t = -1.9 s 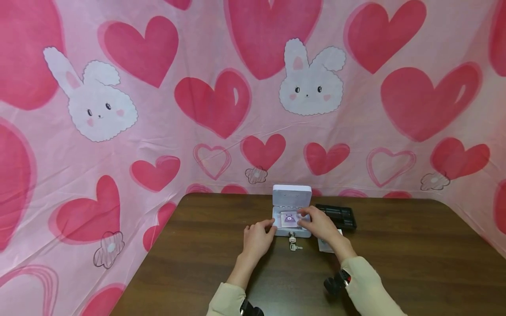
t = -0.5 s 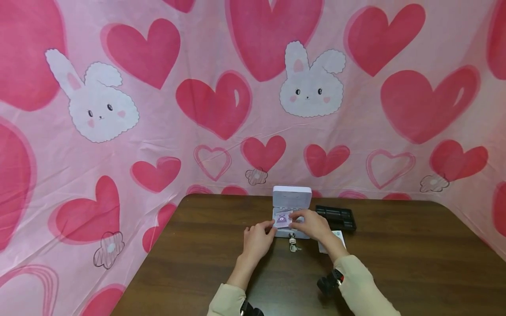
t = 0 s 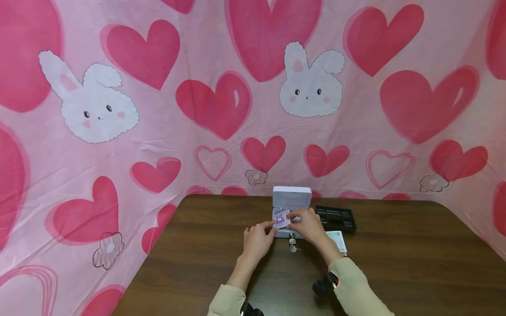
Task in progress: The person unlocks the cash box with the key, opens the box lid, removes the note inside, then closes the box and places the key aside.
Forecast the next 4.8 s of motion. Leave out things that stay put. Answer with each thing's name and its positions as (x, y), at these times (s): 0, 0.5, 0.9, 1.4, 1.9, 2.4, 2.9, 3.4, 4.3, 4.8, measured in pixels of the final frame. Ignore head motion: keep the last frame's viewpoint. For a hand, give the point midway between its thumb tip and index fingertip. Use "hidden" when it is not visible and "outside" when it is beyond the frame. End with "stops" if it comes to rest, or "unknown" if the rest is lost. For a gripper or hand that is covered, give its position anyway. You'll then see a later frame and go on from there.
purple folded banknote: (282, 219) (283, 217) (285, 216) (290, 214) (298, 215) (307, 214) (320, 216) (335, 219) (356, 232) (360, 240)
right hand: (287, 224) (289, 222) (293, 219) (297, 218) (306, 219) (316, 218) (330, 220) (347, 223) (369, 235) (372, 244)

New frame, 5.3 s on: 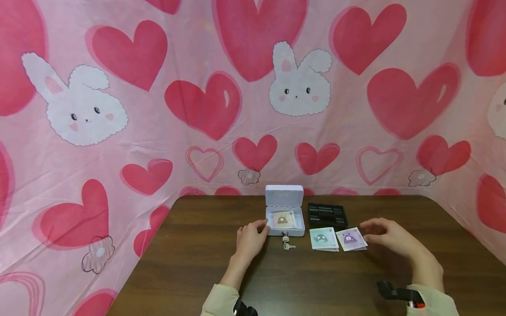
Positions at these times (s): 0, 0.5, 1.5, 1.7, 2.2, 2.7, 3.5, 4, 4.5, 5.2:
right hand: (364, 236) (339, 226) (303, 221) (299, 220) (294, 220) (290, 221) (284, 222) (280, 220) (283, 218) (294, 215)

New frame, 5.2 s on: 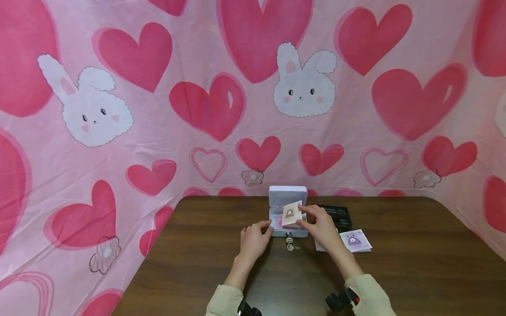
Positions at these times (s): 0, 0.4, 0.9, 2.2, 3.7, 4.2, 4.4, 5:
beige folded banknote: (292, 213) (299, 220) (310, 230) (327, 259) (335, 266) (330, 265) stops
right hand: (298, 216) (307, 222) (319, 233) (338, 264) (342, 259) (325, 240) (317, 235) (305, 222)

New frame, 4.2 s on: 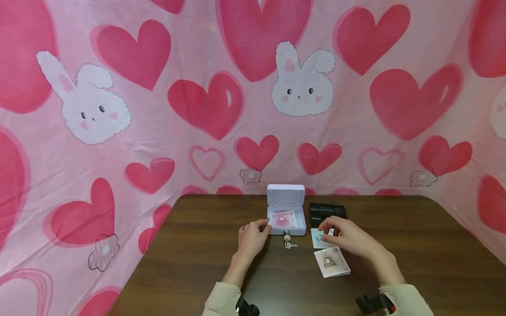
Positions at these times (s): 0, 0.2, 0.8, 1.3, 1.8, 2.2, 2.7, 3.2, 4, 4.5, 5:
pink folded banknote: (284, 219) (284, 219) (284, 219) (284, 219) (283, 220) (279, 219) (278, 217) (279, 216) (287, 210) (294, 208) (305, 214)
right hand: (322, 237) (315, 233) (302, 220) (296, 221) (292, 222) (288, 222) (284, 222) (287, 221) (295, 215) (304, 214) (318, 220)

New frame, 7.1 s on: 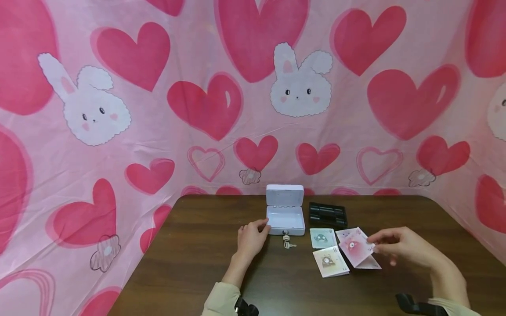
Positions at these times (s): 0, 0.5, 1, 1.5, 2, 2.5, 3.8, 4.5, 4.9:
pink folded banknote: (357, 248) (361, 261) stops
right hand: (375, 249) (382, 267) (385, 267) (383, 256) (366, 239) (360, 229) (347, 224) (345, 230) (342, 228)

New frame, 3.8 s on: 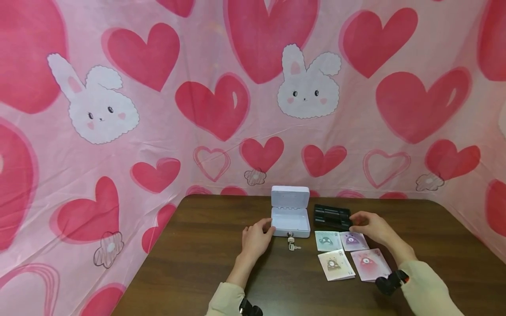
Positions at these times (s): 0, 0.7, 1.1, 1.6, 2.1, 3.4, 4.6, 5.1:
black plastic coin tray: (333, 218) (332, 218) (330, 218) (328, 217) (327, 217) (294, 216) stops
right hand: (352, 227) (351, 233) (348, 231) (347, 232) (347, 233) (311, 230) (307, 231) (310, 228)

